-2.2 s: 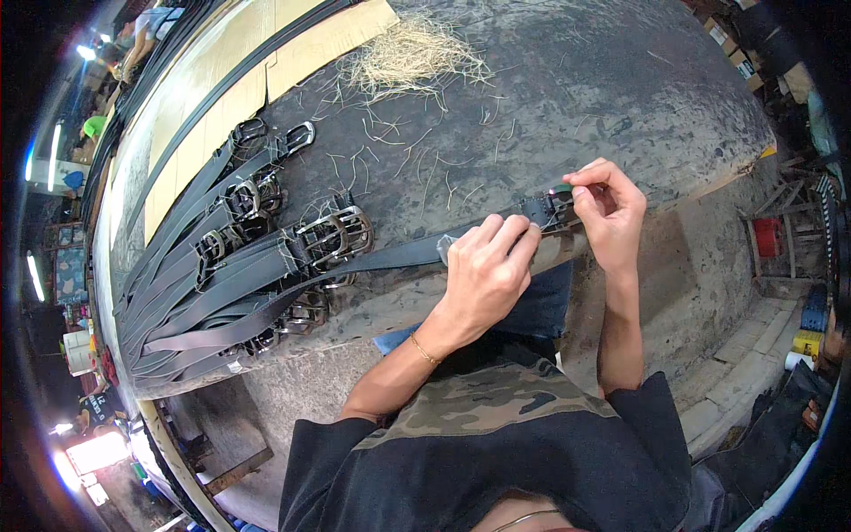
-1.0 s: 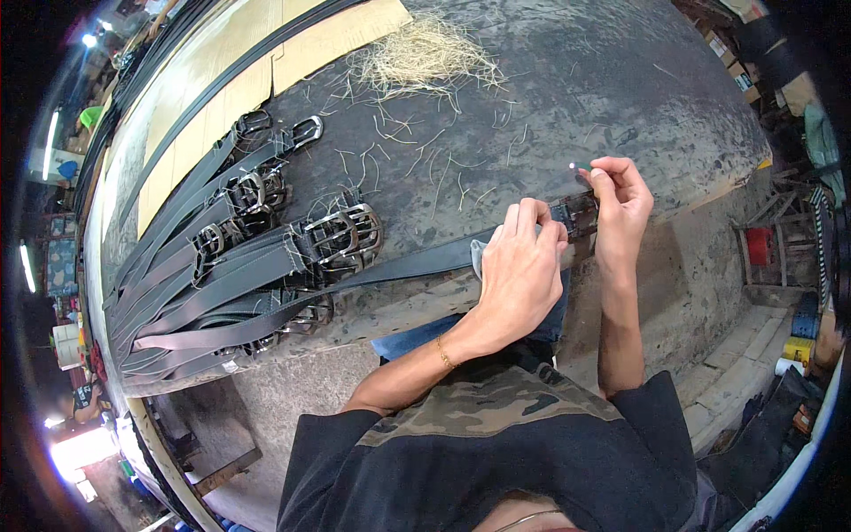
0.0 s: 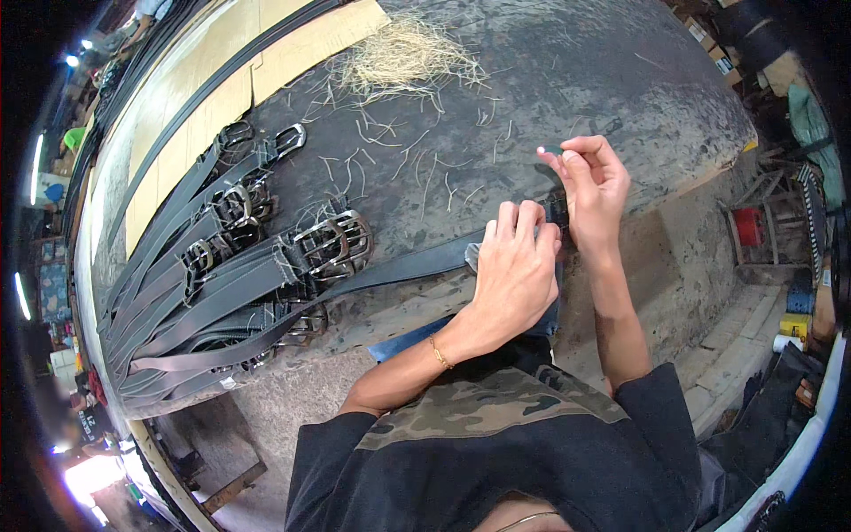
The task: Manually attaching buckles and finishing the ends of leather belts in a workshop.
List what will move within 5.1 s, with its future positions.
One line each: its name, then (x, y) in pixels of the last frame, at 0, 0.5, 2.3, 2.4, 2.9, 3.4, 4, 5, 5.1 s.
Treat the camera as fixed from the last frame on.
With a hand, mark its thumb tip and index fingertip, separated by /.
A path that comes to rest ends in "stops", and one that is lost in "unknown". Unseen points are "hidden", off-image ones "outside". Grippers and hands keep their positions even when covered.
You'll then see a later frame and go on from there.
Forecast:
black leather belt with buckle: (386, 271) (392, 271) (383, 267) (383, 267) (392, 268) (394, 266) (403, 272) stops
small green thread burner: (552, 152) (541, 156) (573, 197) (589, 178) (576, 221) (568, 229) (588, 180) (649, 187) (653, 188)
small grey plastic bottle: (475, 255) (470, 258) (484, 242) (453, 194) (467, 241) (468, 241) (471, 183) hidden hidden
left hand: (551, 248)/(548, 238) (541, 253)/(539, 241) (491, 219)/(484, 197) (478, 185)/(463, 151) (546, 249)/(550, 239) (544, 247)/(548, 241) (501, 195)/(475, 168) (538, 324)/(536, 319) (539, 323)/(537, 318)
right hand: (565, 152)/(562, 149) (552, 157)/(551, 154) (578, 200)/(577, 196) (597, 181)/(594, 174) (588, 217)/(593, 213) (578, 226)/(582, 222) (601, 185)/(598, 175) (667, 200)/(668, 196) (663, 198)/(664, 194)

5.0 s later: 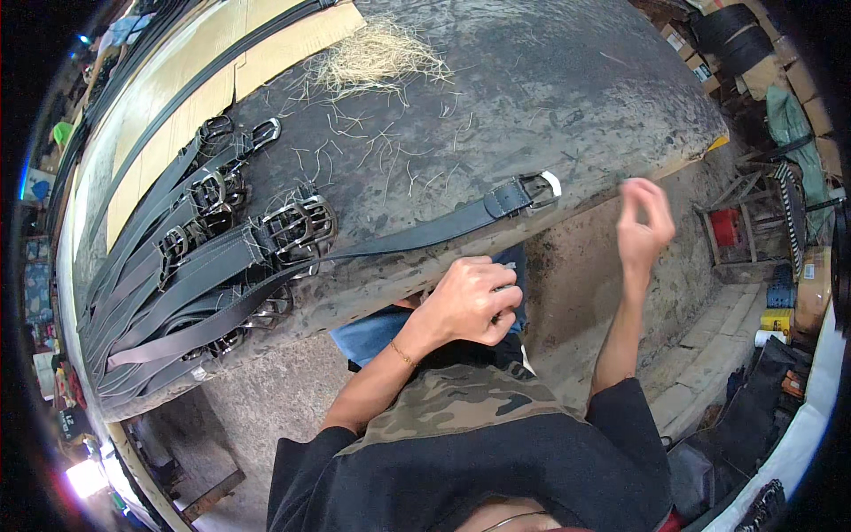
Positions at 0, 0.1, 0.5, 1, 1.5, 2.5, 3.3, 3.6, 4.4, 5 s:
black leather belt with buckle: (362, 249) (362, 249) (362, 249) (299, 283) (242, 250) (215, 89) (213, 102) (214, 114) (194, 101) (194, 101)
black leather belt with buckle: (213, 267) (213, 267) (213, 267) (213, 267) hidden hidden hidden hidden hidden (151, 338)
small green thread burner: (612, 176) (617, 177) (633, 172) (575, 122) (706, 65) outside outside outside (429, 4) (411, 13)
left hand: (503, 311)/(500, 304) (503, 310)/(501, 304) (508, 271)/(493, 251) (487, 223)/(487, 194) (142, 349)/(128, 328) (136, 170)/(130, 168) (141, 177)/(135, 178) (149, 187)/(147, 185) (111, 242)/(109, 236) (270, 271)/(256, 230)
right hand: (631, 187)/(631, 183) (627, 186)/(628, 182) (641, 176)/(643, 170) (578, 128)/(574, 118) (699, 65)/(699, 60) outside outside outside (438, 3)/outside (423, 11)/(422, 7)

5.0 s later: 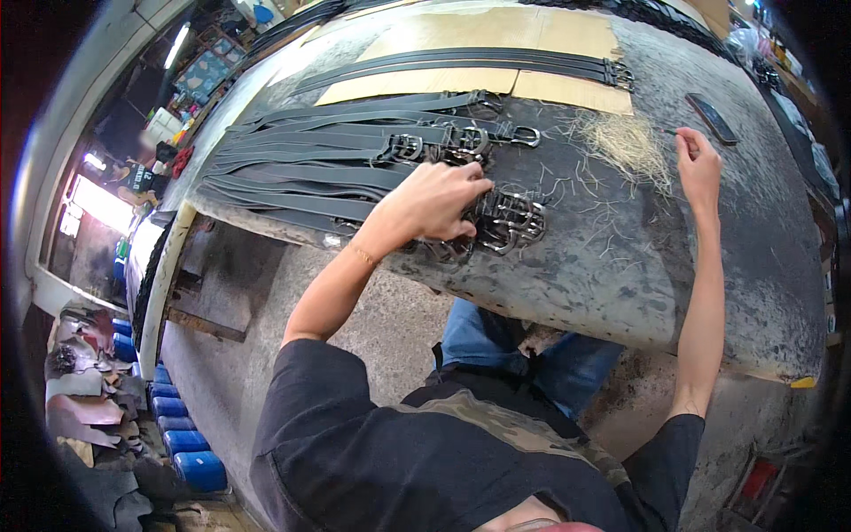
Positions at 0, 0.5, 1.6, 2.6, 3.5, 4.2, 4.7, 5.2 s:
black leather belt with buckle: (339, 180) (474, 214) (508, 232) (521, 235) (522, 236) (517, 237) (514, 237) (510, 235)
small green thread burner: (672, 132) (721, 133) (727, 367) (658, 298) (654, 297) (652, 315) (648, 314) (690, 278)
left hand: (471, 224)/(486, 191) (635, 316)/(646, 278) (643, 278)/(643, 270) (637, 301)/(643, 291) (633, 291)/(638, 282) (630, 316)/(637, 284) (630, 315)/(637, 284) (619, 304)/(641, 302)
right hand: (680, 136)/(680, 132) (730, 148)/(730, 142) (730, 375)/(733, 383) (659, 309)/(668, 307) (659, 307)/(666, 306) (653, 322)/(662, 325) (653, 322)/(660, 323) (693, 287)/(692, 280)

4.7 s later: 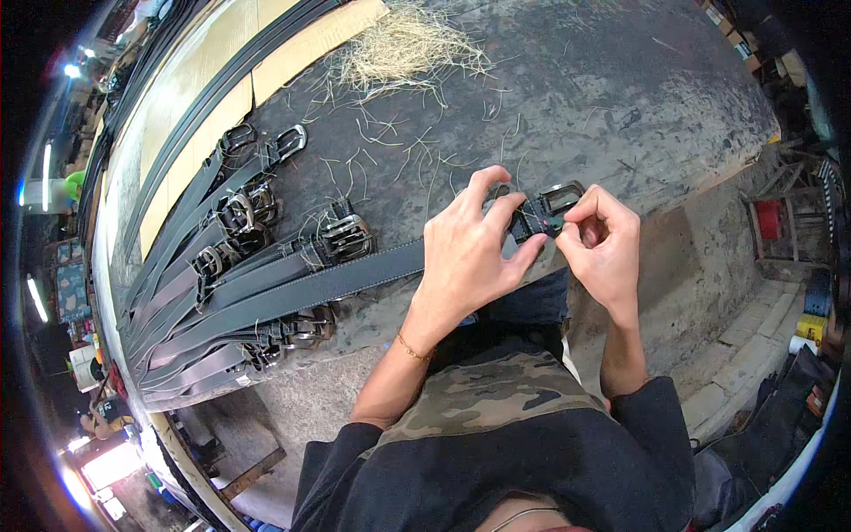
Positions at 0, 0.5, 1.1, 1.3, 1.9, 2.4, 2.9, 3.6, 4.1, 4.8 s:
small green thread burner: (555, 222) (578, 153) (526, 201) (525, 201) (532, 189) (529, 190) (529, 190) (524, 202) (570, 145) (536, 226)
left hand: (534, 242)/(518, 203) (512, 240)/(536, 226) (505, 249)/(527, 233) (506, 250)/(528, 232) (487, 214)/(487, 199) (503, 217)/(500, 209) (503, 212)/(499, 204) (493, 211)/(491, 206) (529, 245)/(525, 229) (515, 243)/(512, 236)
right hand: (566, 226)/(576, 223) (589, 161)/(584, 153) (539, 194)/(529, 186) (538, 194)/(530, 189) (547, 178)/(537, 178) (546, 178)/(537, 179) (544, 182)/(537, 180) (537, 193)/(533, 188) (584, 147)/(580, 137) (555, 220)/(550, 215)

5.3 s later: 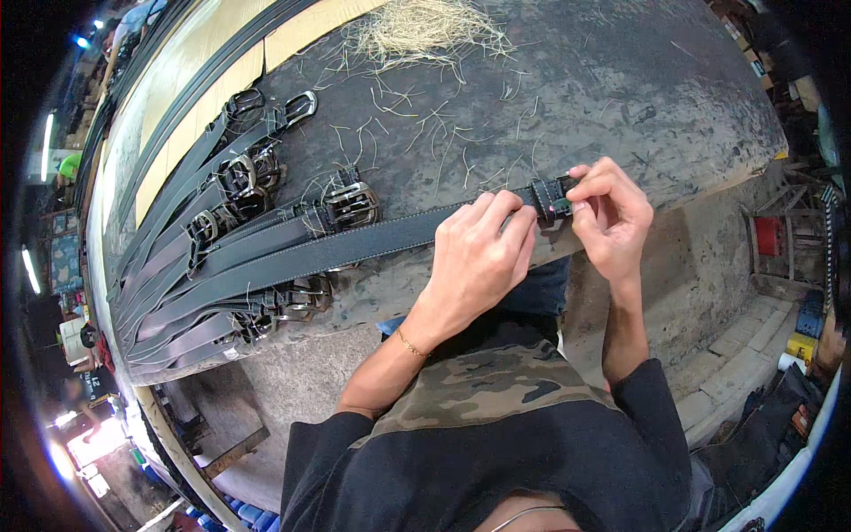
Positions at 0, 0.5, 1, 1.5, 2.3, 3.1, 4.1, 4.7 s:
small green thread burner: (561, 203) (543, 216) (567, 195) (555, 222) (551, 225) (544, 223) stops
left hand: (529, 229)/(528, 216) (525, 225)/(523, 217) (509, 232)/(511, 221) (524, 233)/(526, 220) (525, 230)/(526, 218) (520, 230)/(523, 217) stops
right hand: (577, 202)/(575, 196) (559, 214)/(560, 208) (576, 203)/(582, 195) (564, 235)/(570, 228) (558, 235)/(567, 228) (551, 229)/(560, 224) (560, 227)/(567, 220) (553, 229)/(560, 221)

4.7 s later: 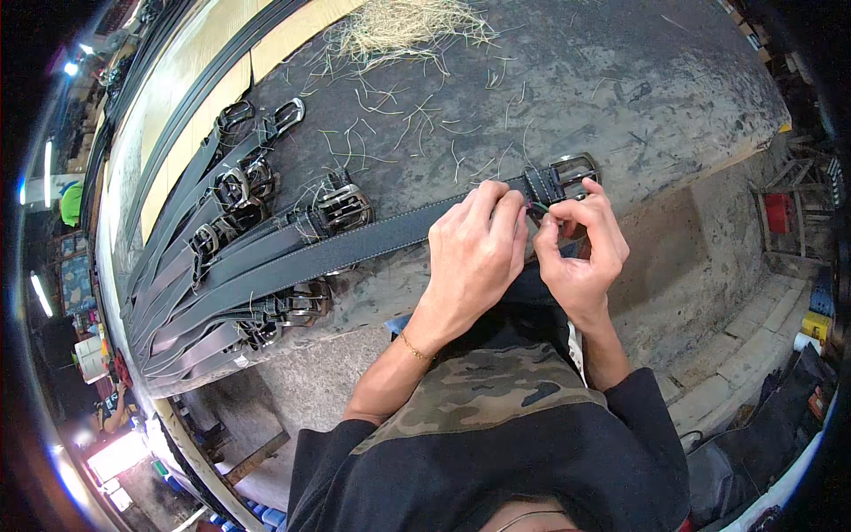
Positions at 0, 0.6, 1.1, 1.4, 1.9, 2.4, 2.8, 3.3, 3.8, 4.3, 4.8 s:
black leather belt with buckle: (352, 245) (353, 246) (350, 247) (350, 245) (348, 248) (360, 241) (367, 243) stops
small green thread burner: (540, 209) (675, 185) (692, 178) (708, 180) (702, 164) (615, 152) (595, 146) (571, 182) (566, 185) (565, 185) (570, 180)
small grey plastic bottle: hidden (432, 230) (500, 174) (517, 168) (411, 212) (472, 257) (494, 237) (527, 243) (527, 247) (527, 247) (530, 258)
left hand: (518, 217)/(517, 204) (514, 241)/(524, 210) (503, 229)/(520, 172) (540, 217)/(557, 182) (507, 218)/(501, 190) (532, 253)/(519, 226) (565, 229)/(552, 197) (552, 234)/(550, 222) (553, 236)/(550, 227) (553, 237)/(549, 228) (551, 247)/(548, 237)
right hand: (551, 218)/(557, 209) (683, 195)/(684, 179) (695, 185)/(699, 178) (716, 187)/(717, 179) (710, 170)/(713, 160) (634, 159)/(632, 141) (607, 154)/(605, 141) (585, 179)/(589, 173) stops

